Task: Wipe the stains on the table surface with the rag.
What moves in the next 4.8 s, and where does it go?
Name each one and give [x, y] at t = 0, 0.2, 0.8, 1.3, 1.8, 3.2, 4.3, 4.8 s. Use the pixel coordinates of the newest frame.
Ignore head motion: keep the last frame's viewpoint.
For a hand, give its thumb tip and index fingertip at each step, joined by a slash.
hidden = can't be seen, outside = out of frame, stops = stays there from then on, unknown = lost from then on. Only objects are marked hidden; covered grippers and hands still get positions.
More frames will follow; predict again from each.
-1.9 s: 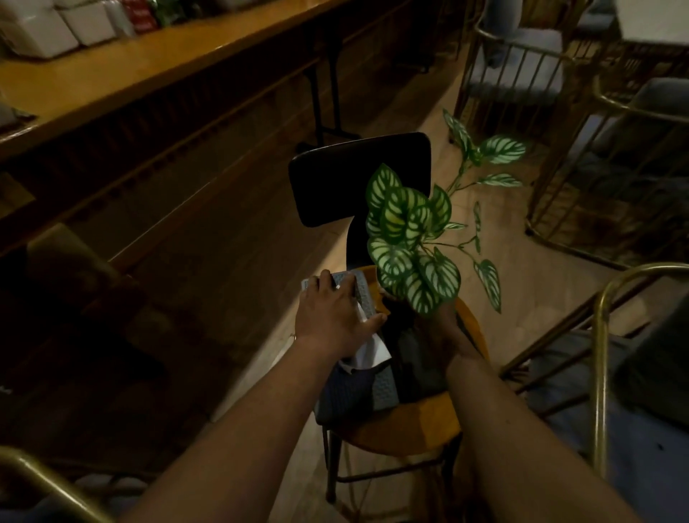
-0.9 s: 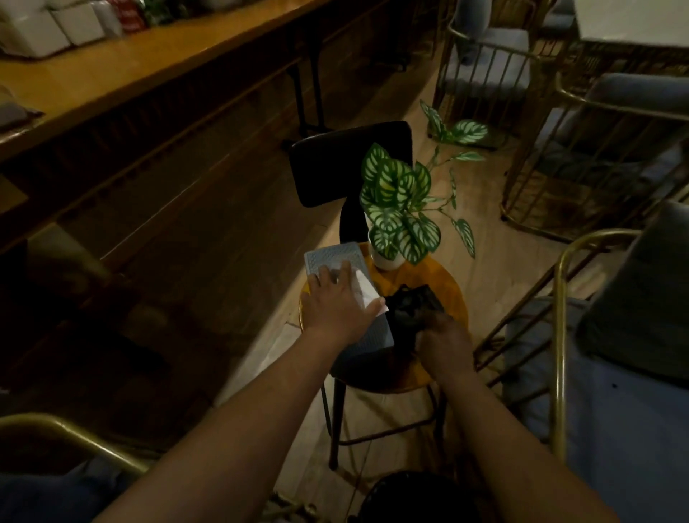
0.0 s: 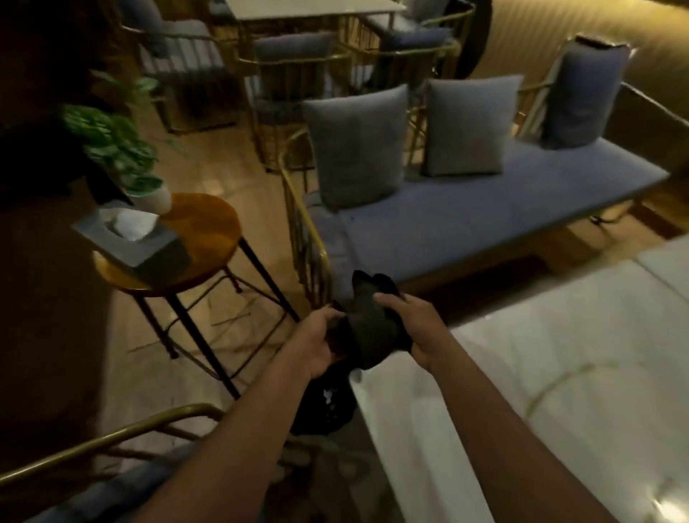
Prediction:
dark rag: [369, 321] [433, 390] [496, 440] [510, 439] [531, 410] [603, 323] [644, 295] [621, 314]
left hand: [344, 319]/[351, 319] [405, 373]/[397, 337] [518, 452]/[504, 401] [544, 473]/[539, 415] [562, 440]/[557, 391] [636, 343]/[627, 311] [678, 310]/[669, 281] [652, 329]/[642, 298]
right hand: [371, 300]/[373, 302] [455, 390]/[458, 386] [574, 470]/[573, 439] [583, 444]/[582, 420] [600, 419]/[618, 399] [674, 385]/[685, 376] outside outside

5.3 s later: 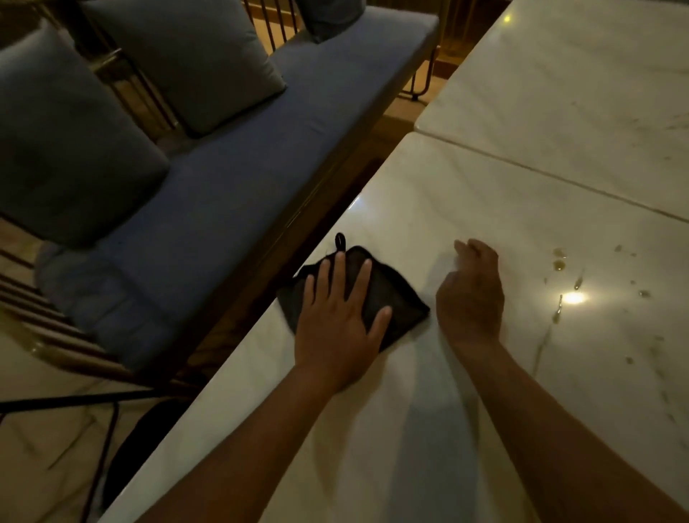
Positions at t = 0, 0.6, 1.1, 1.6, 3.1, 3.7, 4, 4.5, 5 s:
dark rag: [351, 299] [268, 433] outside outside [448, 444] [453, 352] [479, 382] [493, 267] [537, 260]
left hand: [385, 306]/[364, 261] [308, 442]/[282, 380] outside/[191, 489] outside [510, 466]/[460, 390] [505, 364]/[470, 307] [536, 410]/[499, 338] [542, 282]/[512, 235] [591, 275]/[559, 227]
right hand: [462, 279]/[461, 248] [393, 405]/[400, 366] [354, 483]/[358, 430] outside outside [593, 454]/[582, 406] [598, 435]/[582, 397] [613, 353]/[594, 339] outside/[674, 264]

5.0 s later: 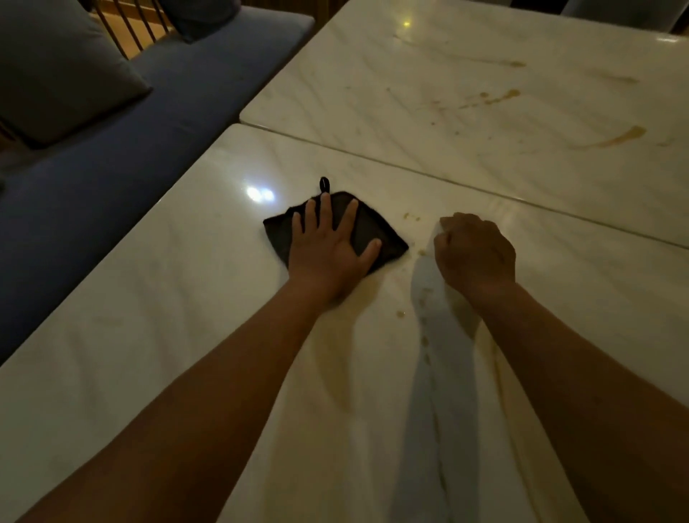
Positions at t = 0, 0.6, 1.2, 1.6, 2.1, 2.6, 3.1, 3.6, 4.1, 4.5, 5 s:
dark rag: [335, 234] [368, 196] [384, 178] [396, 234] [368, 239] [336, 260] [307, 276] [259, 292] [218, 466] outside outside
left hand: [375, 241]/[353, 201] [404, 203]/[384, 168] [421, 183]/[397, 153] [428, 243]/[414, 201] [406, 248]/[386, 207] [376, 266]/[353, 222] [347, 285]/[324, 240] [300, 304]/[276, 259] [271, 489]/[250, 406] outside outside
right hand: [448, 230]/[446, 222] [478, 226]/[462, 207] [492, 238]/[474, 204] [493, 236]/[475, 203] [483, 235]/[472, 215] [444, 241]/[430, 217] [403, 259]/[402, 252] [372, 327]/[360, 297] outside/[339, 511] outside outside

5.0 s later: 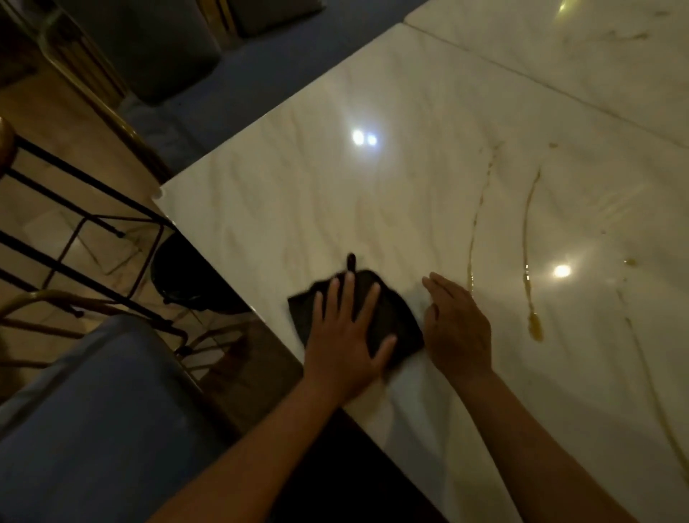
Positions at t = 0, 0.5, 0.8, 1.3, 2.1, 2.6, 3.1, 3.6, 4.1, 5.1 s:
dark rag: [355, 321] [388, 236] [417, 306] [424, 326] [490, 425] [490, 392] [468, 283] [469, 194] [483, 182] [541, 137]
left hand: [391, 335]/[372, 285] [423, 252]/[404, 214] [444, 333]/[444, 281] [462, 345]/[440, 292] [542, 450]/[507, 383] [543, 408]/[505, 349] [515, 294]/[478, 252] [508, 202]/[478, 171] [522, 190]/[494, 158] [574, 145]/[558, 114]
right hand: [438, 305]/[430, 282] [502, 276]/[491, 268] [505, 277]/[491, 260] [537, 322]/[517, 284] [571, 416]/[553, 374] [574, 415]/[558, 375] [584, 332]/[569, 302] [577, 242]/[562, 243] [573, 198]/[562, 183] [609, 168]/[612, 155]

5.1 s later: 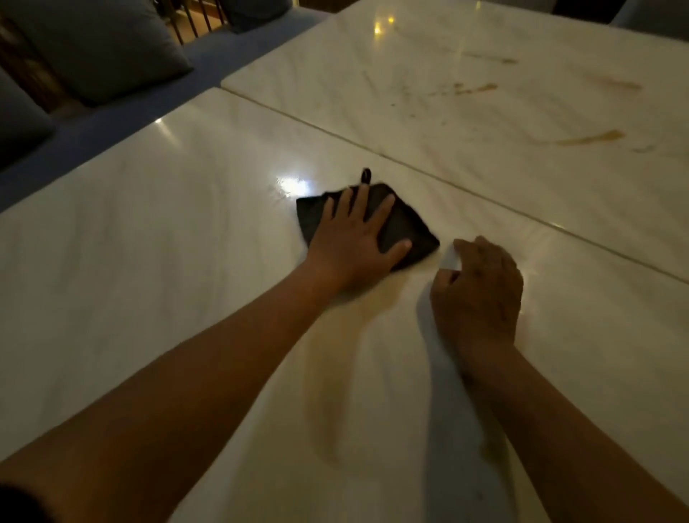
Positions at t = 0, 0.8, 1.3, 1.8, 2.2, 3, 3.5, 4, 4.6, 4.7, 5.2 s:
dark rag: [366, 228] [375, 197] [334, 307] [207, 465] [162, 499] outside outside outside outside outside outside
left hand: [404, 239]/[385, 194] [412, 207]/[397, 169] [372, 328]/[362, 266] [271, 482]/[234, 396] [227, 512]/[181, 431] outside outside outside outside outside outside
right hand: [452, 271]/[459, 247] [477, 265]/[483, 239] [469, 271]/[473, 244] [361, 462]/[370, 398] outside/[330, 478] outside outside outside outside outside outside

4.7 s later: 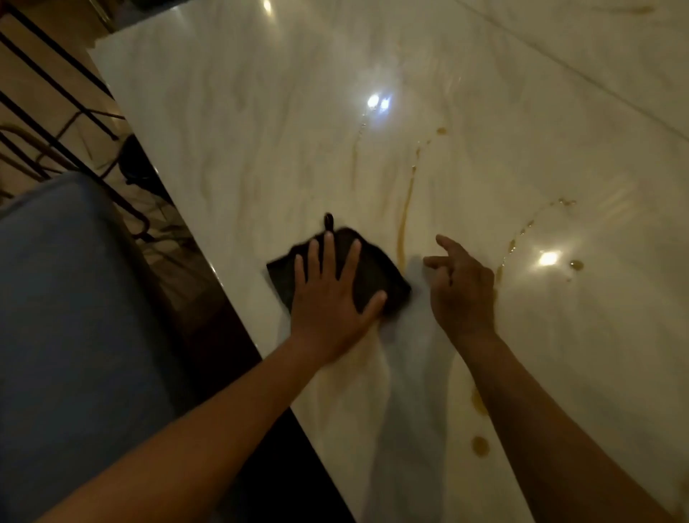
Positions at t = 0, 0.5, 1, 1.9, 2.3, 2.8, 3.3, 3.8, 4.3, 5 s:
dark rag: [338, 276] [353, 198] [374, 141] [431, 106] [471, 59] [500, 51] [511, 70] [534, 96] [579, 121] [580, 125]
left hand: [380, 292]/[352, 243] [398, 211]/[366, 175] [412, 153]/[388, 121] [468, 119]/[448, 85] [507, 66]/[485, 38] [537, 60]/[518, 33] [549, 81]/[532, 49] [570, 113]/[562, 75] [613, 143]/[612, 103] [619, 148]/[612, 109]
right hand: [447, 266]/[439, 237] [464, 227]/[456, 199] [457, 192]/[457, 172] [520, 119]/[525, 110] [530, 101]/[542, 93] [550, 102]/[578, 86] [598, 107]/[616, 94] [629, 130]/[633, 124] [666, 164]/[673, 161] [673, 169]/[682, 161]

